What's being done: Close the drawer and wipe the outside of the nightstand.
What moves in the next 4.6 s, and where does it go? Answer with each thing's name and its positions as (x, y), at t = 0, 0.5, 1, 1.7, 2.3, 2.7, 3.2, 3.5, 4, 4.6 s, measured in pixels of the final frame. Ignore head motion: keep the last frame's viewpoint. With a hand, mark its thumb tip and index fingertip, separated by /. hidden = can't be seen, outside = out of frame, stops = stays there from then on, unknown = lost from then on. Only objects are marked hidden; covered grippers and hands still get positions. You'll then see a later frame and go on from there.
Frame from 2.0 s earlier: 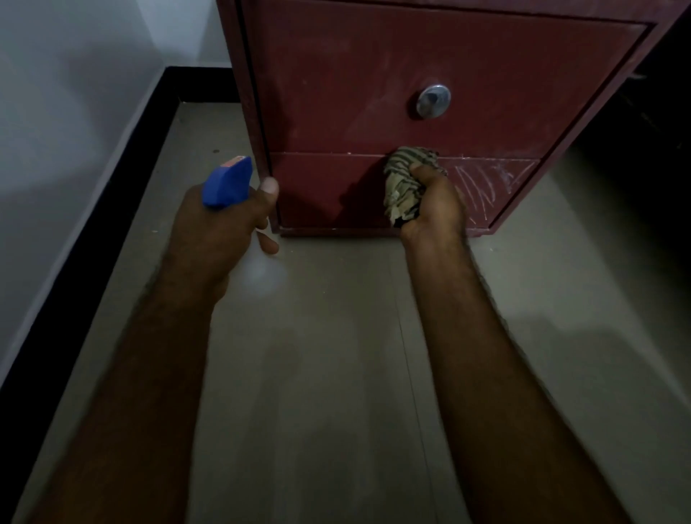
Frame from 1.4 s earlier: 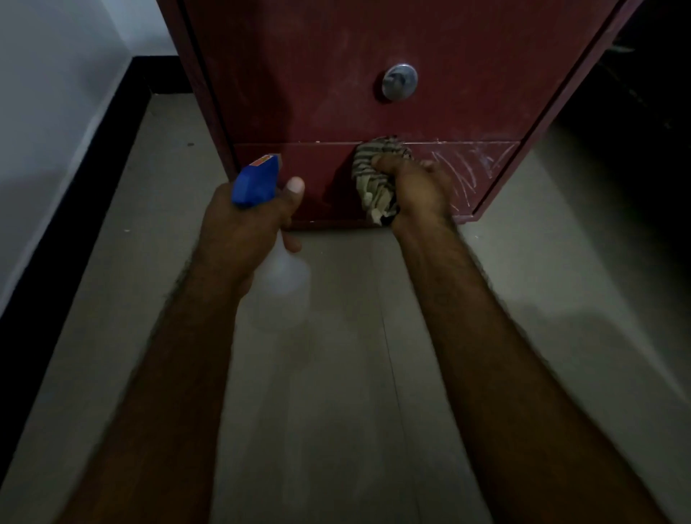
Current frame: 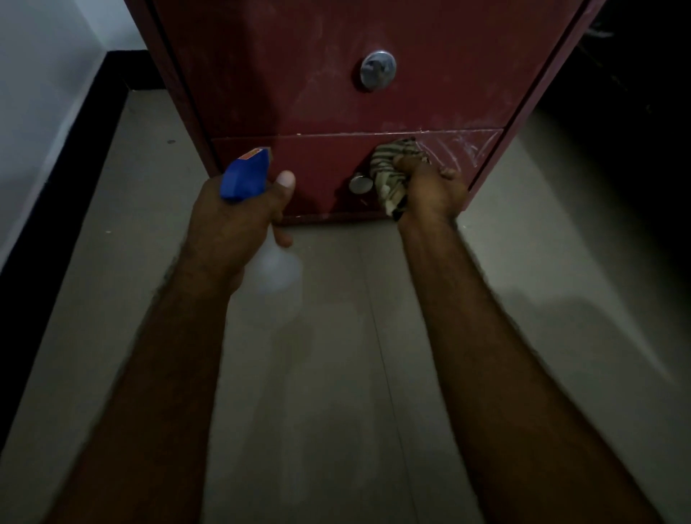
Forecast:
spray bottle with blue trigger head: (265, 236) (273, 235) (278, 237) (278, 241) (274, 238) (270, 237) (263, 235) (259, 235) (262, 236) (264, 240)
striped cleaning cloth: (394, 175) (396, 190) (395, 198) (355, 227) (377, 217) (380, 211) (387, 202) (390, 184) (392, 219) (402, 216)
left hand: (289, 175)/(277, 197) (302, 173)/(290, 184) (306, 178)/(294, 185) (303, 181)/(289, 176) (300, 178)/(285, 180) (296, 176)/(285, 169) (292, 172)/(280, 176) (288, 174)/(275, 195) (291, 172)/(277, 170) (293, 173)/(281, 179)
right hand: (389, 168)/(420, 171) (393, 179)/(423, 169) (390, 188)/(413, 187) (356, 227)/(355, 218) (373, 211)/(377, 208) (377, 214)/(384, 210) (384, 197)/(418, 183) (383, 180)/(421, 157) (391, 216)/(415, 209) (402, 206)/(399, 199)

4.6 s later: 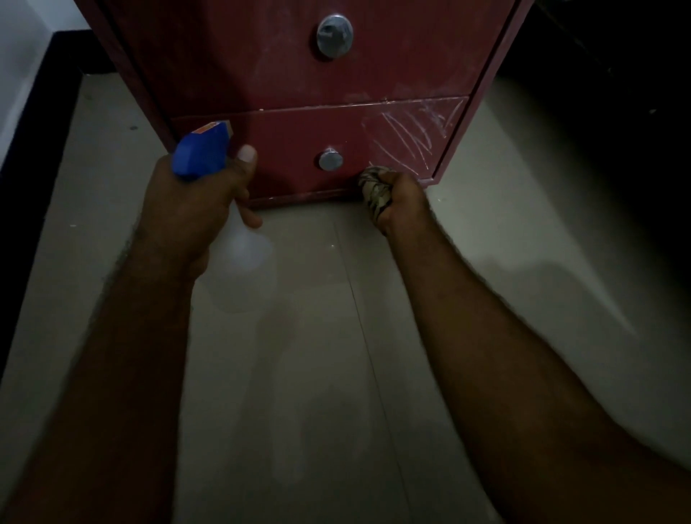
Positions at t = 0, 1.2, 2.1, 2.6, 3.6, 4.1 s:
spray bottle with blue trigger head: (229, 217) (238, 213) (268, 209) (276, 207) (269, 204) (272, 200)
striped cleaning cloth: (376, 192) (390, 179) (410, 189) (436, 184) (445, 166) (455, 147)
left hand: (253, 147)/(241, 153) (261, 143)/(250, 154) (291, 145)/(284, 149) (302, 141)/(290, 147) (300, 133)/(286, 124) (301, 132)/(297, 146)
right hand: (375, 181)/(372, 175) (389, 177)/(390, 167) (415, 184)/(415, 173) (435, 182)/(439, 169) (446, 160)/(452, 145) (455, 141)/(463, 130)

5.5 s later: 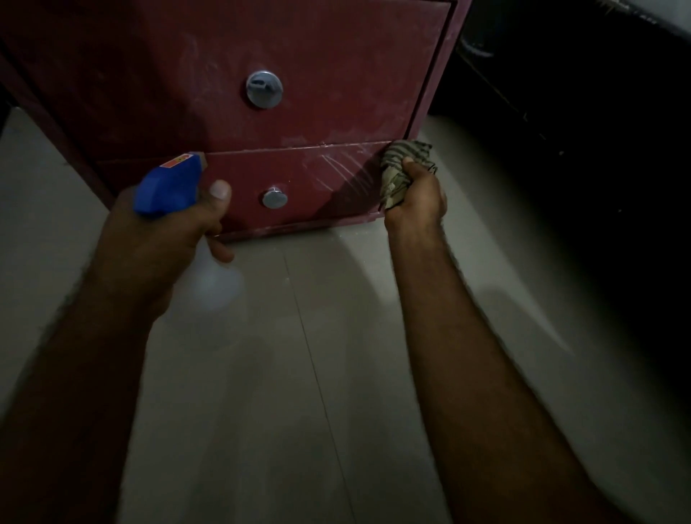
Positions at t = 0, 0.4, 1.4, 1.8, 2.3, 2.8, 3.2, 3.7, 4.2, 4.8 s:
spray bottle with blue trigger head: (198, 252) (199, 253) (196, 254) (194, 254) (189, 257) (182, 259) (182, 258) (168, 255) (161, 257) (155, 254)
striped cleaning cloth: (399, 170) (391, 190) (385, 170) (382, 185) (373, 205) (364, 213) (356, 219) (336, 209) (322, 197) (318, 203)
left hand: (226, 182)/(205, 157) (229, 181)/(213, 165) (228, 179)/(215, 187) (225, 182)/(211, 170) (217, 186)/(206, 182) (211, 188)/(195, 177) (207, 188)/(188, 175) (190, 185)/(174, 173) (184, 186)/(162, 164) (178, 180)/(158, 156)
right hand: (394, 168)/(401, 165) (385, 190)/(392, 181) (383, 170)/(405, 171) (379, 188)/(397, 189) (369, 205)/(377, 207) (356, 215)/(366, 213) (352, 217)/(357, 211) (333, 204)/(340, 201) (316, 196)/(315, 192) (314, 198)/(316, 195)

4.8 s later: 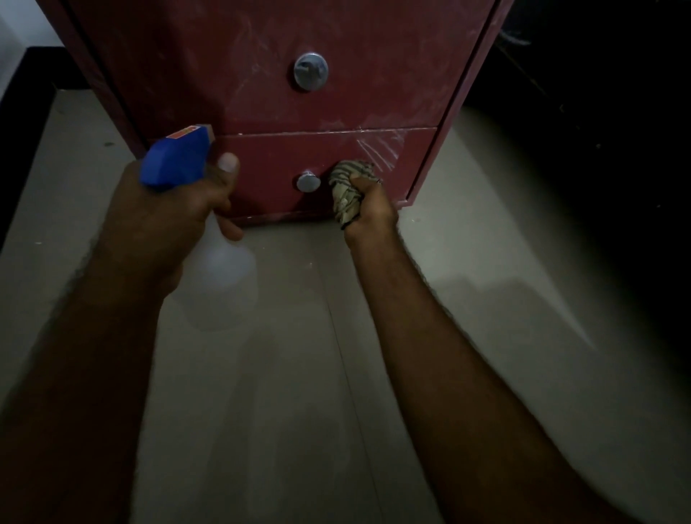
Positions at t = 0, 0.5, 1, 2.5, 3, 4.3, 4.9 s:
spray bottle with blue trigger head: (207, 227) (210, 228) (212, 228) (216, 233) (218, 232) (222, 232) (187, 234)
striped cleaning cloth: (349, 189) (365, 182) (363, 179) (382, 186) (388, 184) (364, 158) (346, 146)
left hand: (234, 156)/(212, 134) (237, 152)/(224, 139) (239, 153)/(235, 156) (242, 162)/(222, 150) (246, 165)/(234, 160) (249, 163)/(239, 151) (214, 163)/(190, 141)
right hand: (346, 184)/(347, 181) (359, 176)/(359, 169) (360, 169)/(358, 163) (379, 181)/(380, 173) (389, 178)/(390, 169) (354, 164)/(391, 143) (338, 148)/(368, 138)

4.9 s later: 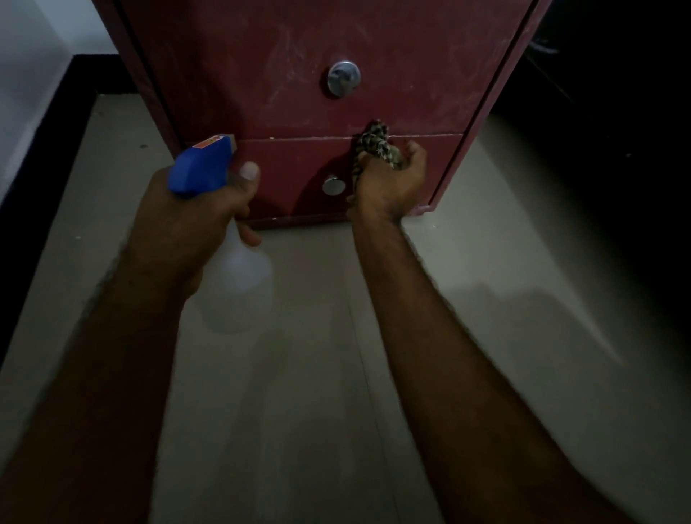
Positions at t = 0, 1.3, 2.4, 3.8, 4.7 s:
spray bottle with blue trigger head: (226, 232) (183, 219) (368, 219) (378, 209) (286, 176)
striped cleaning cloth: (375, 151) (312, 173) (471, 184) (467, 181) (438, 174)
left hand: (256, 166)/(232, 145) (213, 141)/(202, 149) (415, 168)/(385, 183) (422, 153)/(387, 176) (313, 99)/(295, 119)
right hand: (368, 153)/(397, 144) (324, 162)/(319, 155) (477, 182)/(500, 184) (473, 177)/(489, 178) (445, 171)/(457, 168)

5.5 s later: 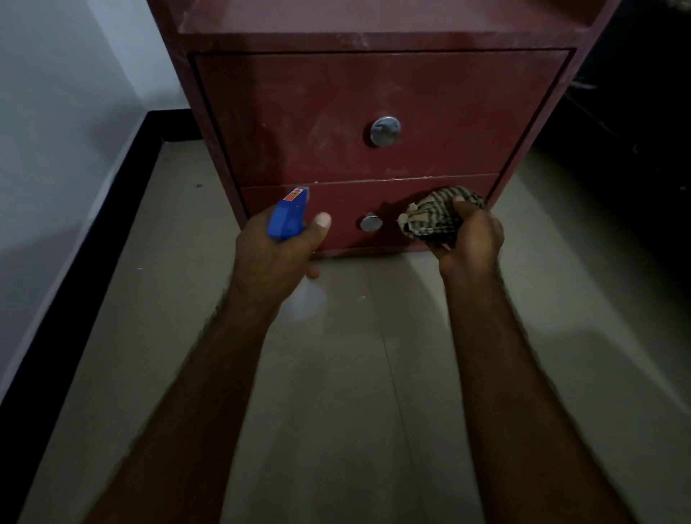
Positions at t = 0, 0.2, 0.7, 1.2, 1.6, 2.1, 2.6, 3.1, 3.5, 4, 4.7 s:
spray bottle with blue trigger head: (295, 265) (313, 261) (357, 258) (365, 256) (370, 251) (375, 249) (369, 247) (358, 242) (349, 242) (328, 235) (340, 237)
striped cleaning cloth: (438, 213) (447, 213) (500, 204) (520, 157) (508, 171) (527, 137) (568, 76) (517, 72) (520, 57) (511, 64) (534, 79)
left hand: (325, 215)/(304, 234) (345, 208)/(328, 223) (395, 199)/(391, 201) (407, 193)/(405, 186) (415, 184)/(405, 186) (419, 181)/(413, 183) (410, 180)/(405, 176) (398, 176)/(394, 176) (386, 174)/(384, 172) (367, 166)/(363, 166) (376, 169)/(373, 174)
right hand: (448, 211)/(458, 206) (463, 204)/(494, 203) (518, 203)/(561, 212) (535, 139)/(582, 149) (523, 158)/(568, 163) (538, 124)/(595, 129) (562, 74)/(630, 65) (509, 79)/(564, 47) (506, 66)/(578, 20) (496, 78)/(563, 39) (530, 87)/(607, 51)

